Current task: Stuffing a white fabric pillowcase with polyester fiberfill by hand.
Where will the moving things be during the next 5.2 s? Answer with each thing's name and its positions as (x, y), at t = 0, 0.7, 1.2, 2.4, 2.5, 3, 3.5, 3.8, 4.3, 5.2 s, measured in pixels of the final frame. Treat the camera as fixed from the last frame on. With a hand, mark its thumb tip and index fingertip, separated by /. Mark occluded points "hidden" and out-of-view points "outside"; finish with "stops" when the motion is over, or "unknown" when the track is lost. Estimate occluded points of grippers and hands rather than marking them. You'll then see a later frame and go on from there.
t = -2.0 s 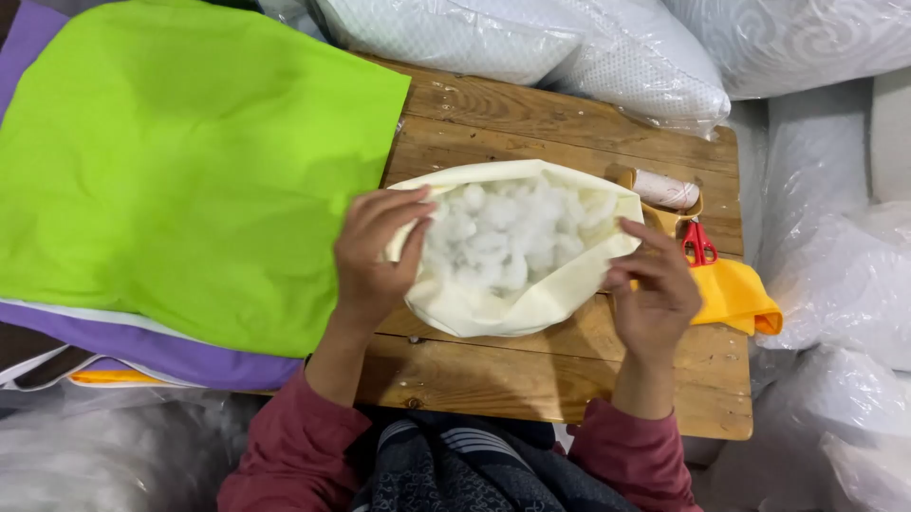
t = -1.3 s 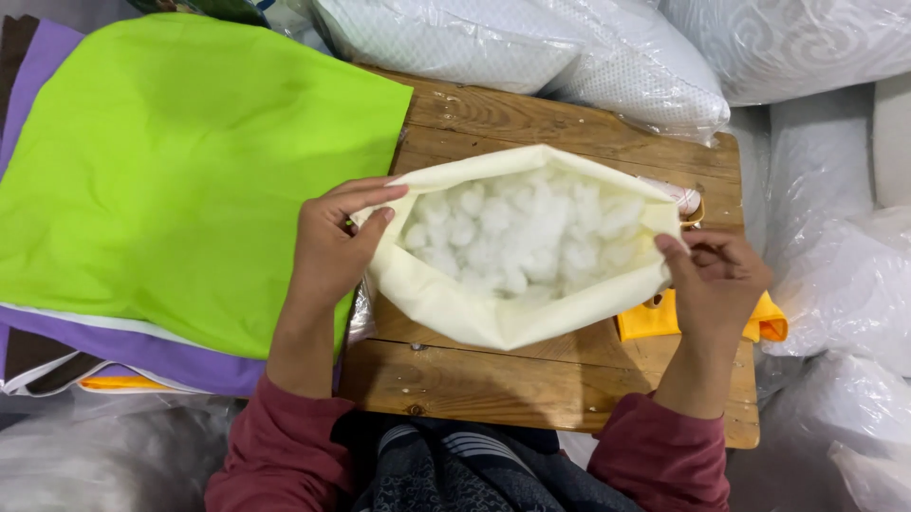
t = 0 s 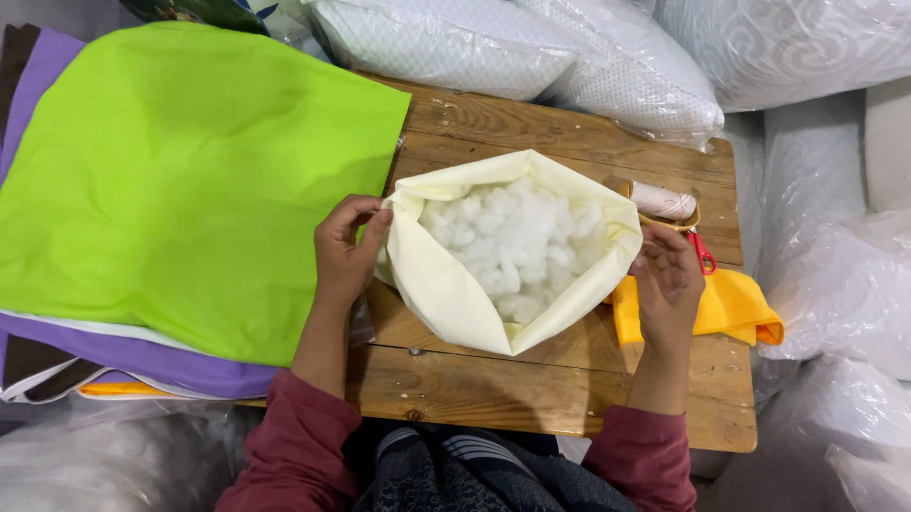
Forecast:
cream fabric pillowcase: (512, 253) (516, 236) (519, 255) (519, 274) (520, 272) (528, 246) (547, 254) (514, 266) (516, 267) (501, 273)
left hand: (386, 209)/(389, 208) (351, 191)/(359, 187) (332, 200)/(337, 197) (384, 260)/(392, 237) (390, 253)/(398, 243) (322, 204)/(316, 195) (339, 208)/(333, 197) (284, 215)/(284, 206) (494, 301)/(501, 247) (363, 296)/(350, 184)
right hand: (636, 257)/(654, 229) (680, 247)/(737, 240) (710, 273)/(728, 269) (630, 290)/(637, 273) (634, 285)/(637, 274) (726, 267)/(717, 274) (735, 245)/(721, 270) (724, 267)/(716, 271) (614, 318)/(648, 260) (627, 301)/(625, 239)

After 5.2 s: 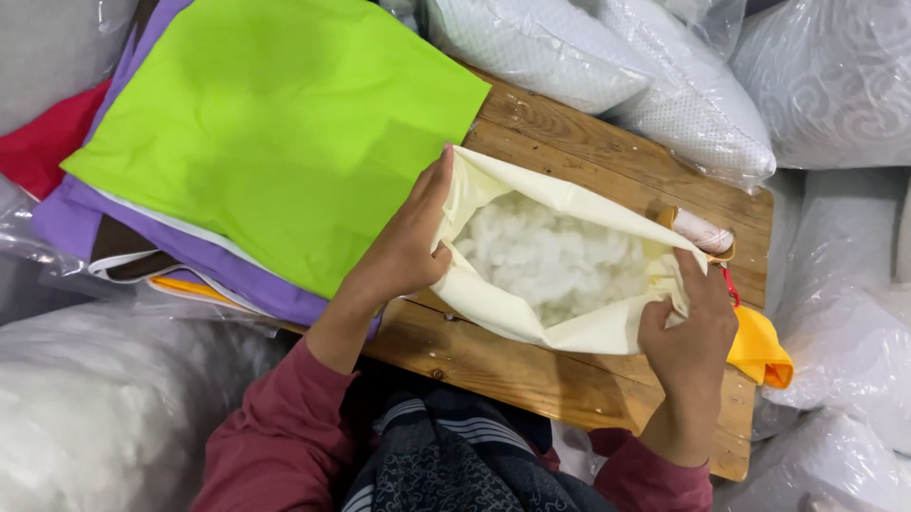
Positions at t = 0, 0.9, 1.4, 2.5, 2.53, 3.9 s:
cream fabric pillowcase: (558, 256) (571, 241) stops
handful of white fiberfill: hidden hidden hidden (250, 384) (274, 372) (553, 231)
left hand: (435, 247)/(452, 142) outside outside (181, 483)/outside outside (572, 227)/(569, 199)
right hand: (669, 305)/(680, 247) (259, 403)/(236, 387) outside (237, 331)/(241, 325) (256, 328)/(262, 320) (578, 252)/(590, 245)

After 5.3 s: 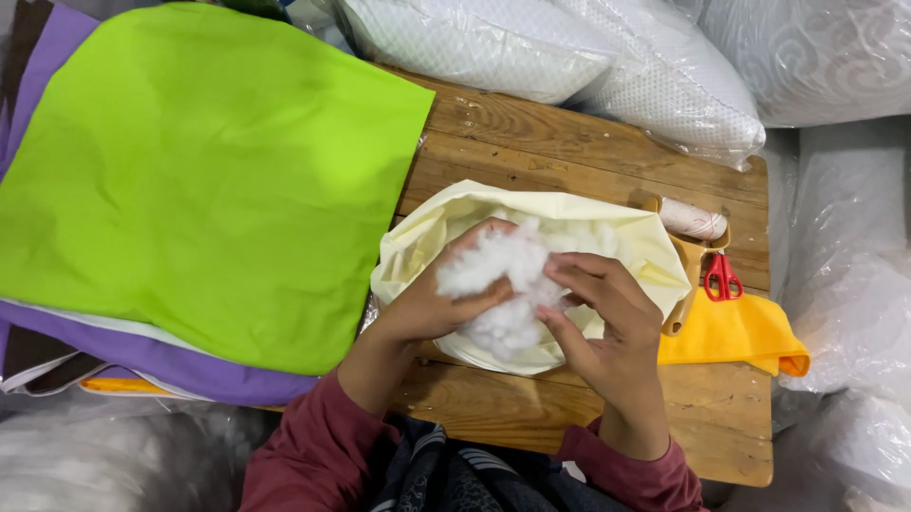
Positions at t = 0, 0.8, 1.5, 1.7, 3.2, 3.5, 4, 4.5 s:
handful of white fiberfill: (504, 284) (490, 272) (502, 279) (497, 290) (468, 243) (498, 261) (477, 246) (488, 254)
left hand: (510, 286)/(519, 238) (492, 257)/(505, 241) (508, 259)/(518, 261) (491, 261)/(509, 272) (475, 208)/(497, 222) (520, 242)/(527, 238) (458, 233)/(480, 235) (488, 251)/(492, 240)
right hand: (535, 308)/(551, 272) (540, 293)/(537, 288) (554, 302)/(558, 299) (596, 306)/(604, 305) (539, 316)/(545, 304) (528, 335)/(573, 280) (589, 282)/(600, 286) (565, 320)/(593, 279)

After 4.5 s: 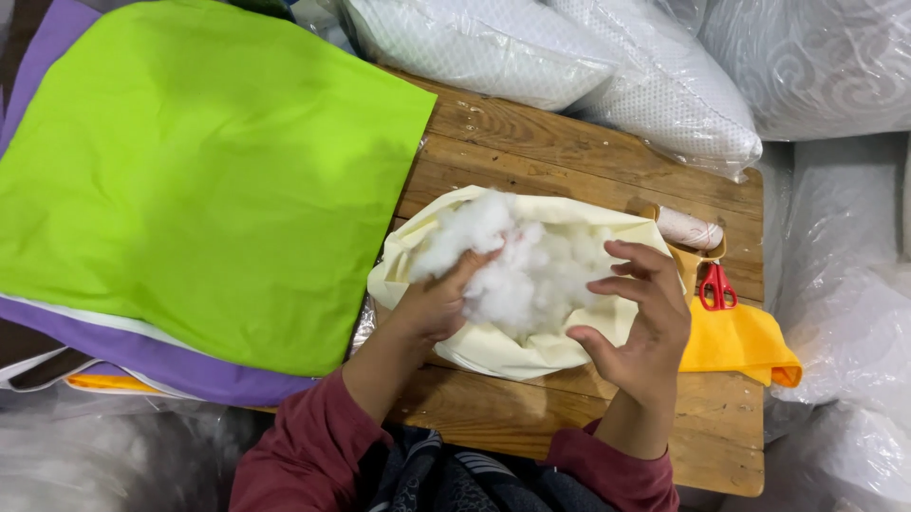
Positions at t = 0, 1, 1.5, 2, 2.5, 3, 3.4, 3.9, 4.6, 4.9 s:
handful of white fiberfill: (487, 259) (422, 228) (476, 248) (492, 266) (500, 262) (472, 247) (509, 266) (479, 249) (470, 239) (473, 237)
left hand: (487, 256)/(491, 244) (427, 203)/(459, 208) (502, 216)/(496, 238) (510, 254)/(516, 248) (504, 242)/(512, 246) (486, 217)/(511, 241) (517, 255)/(524, 275) (528, 226)/(472, 260) (476, 204)/(483, 236) (493, 204)/(497, 227)
right hand: (565, 326)/(593, 285) (635, 279)/(639, 276) (526, 308)/(530, 299) (546, 321)/(581, 277) (543, 303)/(542, 310) (552, 287)/(544, 281) (561, 307)/(591, 272) (586, 281)/(589, 284) (556, 298)/(556, 291) (531, 297)/(532, 279)

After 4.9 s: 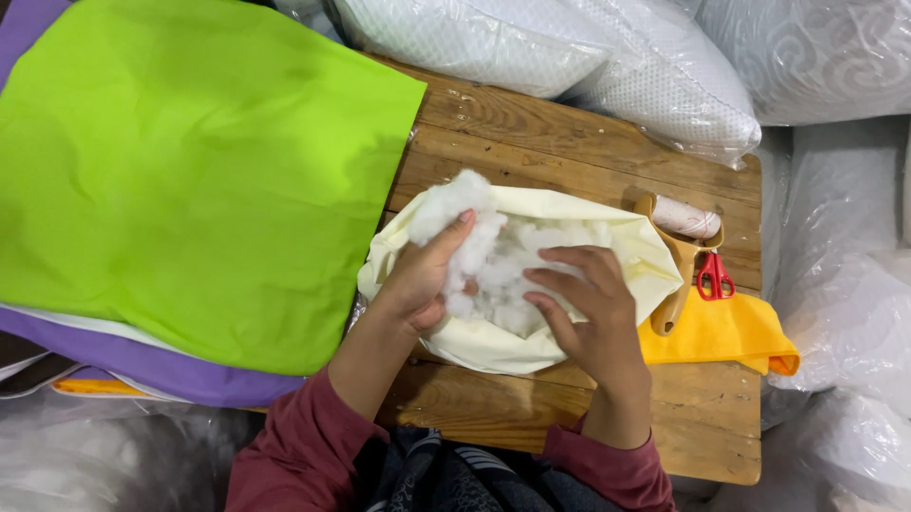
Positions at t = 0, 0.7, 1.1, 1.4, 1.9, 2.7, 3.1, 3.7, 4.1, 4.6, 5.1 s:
handful of white fiberfill: (464, 233) (499, 256) (443, 234) (464, 236) (423, 223) (515, 265) (486, 250) (510, 279) (510, 273) (454, 234) (501, 273)
left hand: (484, 199)/(489, 222) (502, 243)/(512, 279) (448, 202)/(485, 235) (465, 214)/(501, 244) (417, 184)/(473, 221) (528, 271)/(541, 278) (491, 232)/(511, 249) (517, 287)/(529, 280) (509, 274)/(523, 257) (457, 210)/(478, 217) (508, 251)/(519, 264)
right hand: (524, 294)/(526, 275) (514, 290)/(507, 299) (618, 270)/(623, 274) (540, 286)/(555, 258) (562, 268)/(558, 276) (507, 299)/(535, 267) (563, 276)/(558, 286) (579, 309)/(608, 250) (545, 287)/(539, 304) (568, 275)/(580, 263) (561, 297)/(561, 293)

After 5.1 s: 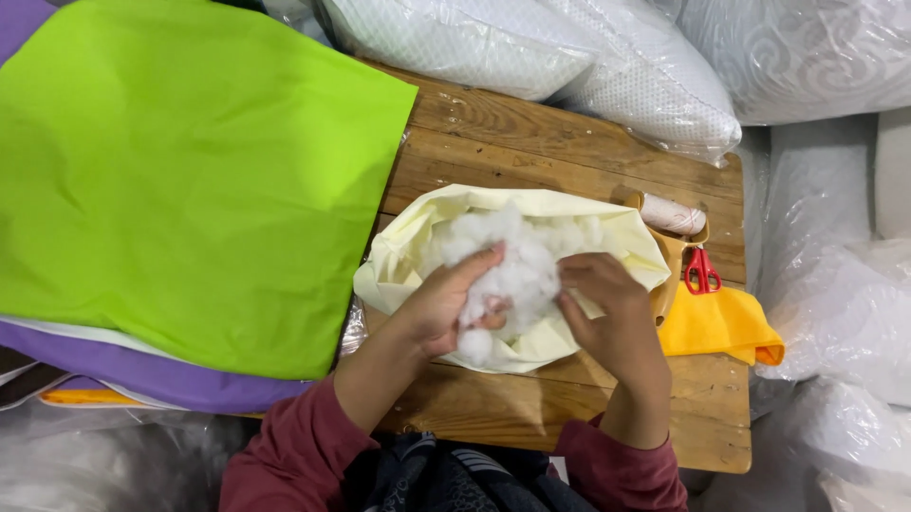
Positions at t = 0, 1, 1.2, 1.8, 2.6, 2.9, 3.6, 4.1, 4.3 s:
handful of white fiberfill: (498, 270) (428, 235) (459, 248) (505, 251) (461, 233) (491, 254) (448, 240) (501, 266) (515, 293)
left hand: (505, 248)/(515, 261) (411, 197)/(429, 208) (448, 216)/(470, 226) (528, 241)/(531, 250) (471, 201)/(494, 224) (507, 229)/(511, 242) (451, 214)/(467, 229) (502, 259)/(510, 225) (524, 307)/(542, 270)
right hand: (557, 293)/(557, 289) (515, 293)/(498, 276) (561, 272)/(563, 254) (528, 271)/(529, 266) (568, 267)/(579, 264) (553, 279)/(571, 252) (616, 260)/(610, 262) (560, 280)/(574, 269) (538, 313)/(553, 292)

